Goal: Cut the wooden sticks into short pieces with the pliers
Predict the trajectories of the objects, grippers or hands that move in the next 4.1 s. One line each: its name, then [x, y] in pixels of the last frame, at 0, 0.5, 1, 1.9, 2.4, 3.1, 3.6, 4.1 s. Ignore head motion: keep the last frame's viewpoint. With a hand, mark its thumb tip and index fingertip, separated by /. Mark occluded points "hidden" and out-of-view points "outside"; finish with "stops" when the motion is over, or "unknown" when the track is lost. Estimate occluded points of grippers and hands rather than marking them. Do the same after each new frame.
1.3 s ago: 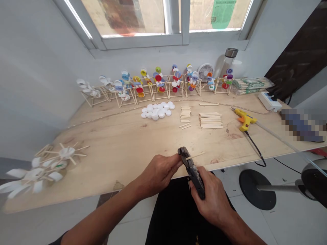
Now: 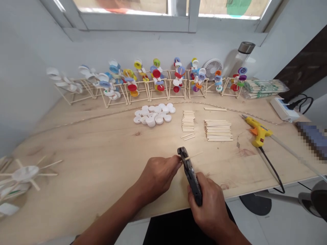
black cutting pliers: [191, 175] [191, 178] [196, 189] [194, 185] [194, 185] [192, 179] [194, 185] [195, 187]
thin wooden stick: [189, 158] [189, 162] [199, 177] [198, 173] [196, 170] [193, 165] [195, 174] [197, 179]
left hand: [180, 165]/[179, 169] [179, 171]/[180, 168] [187, 185]/[186, 195] [187, 181]/[187, 191] [184, 177]/[182, 187] [181, 176]/[183, 175] [184, 183]/[184, 189] [187, 187]/[188, 199]
right hand: [194, 191]/[194, 192] [192, 196]/[193, 198] [199, 208]/[196, 204] [198, 204]/[197, 201] [194, 199]/[195, 198] [194, 197]/[195, 197] [195, 202]/[195, 200] [197, 205]/[196, 203]

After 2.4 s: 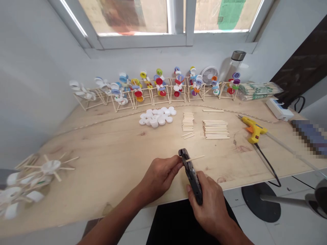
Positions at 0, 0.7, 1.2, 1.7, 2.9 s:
left hand: [181, 164]/[180, 173] [179, 165]/[181, 165] [181, 169]/[182, 176] [183, 170]/[185, 183] [182, 167]/[183, 175]

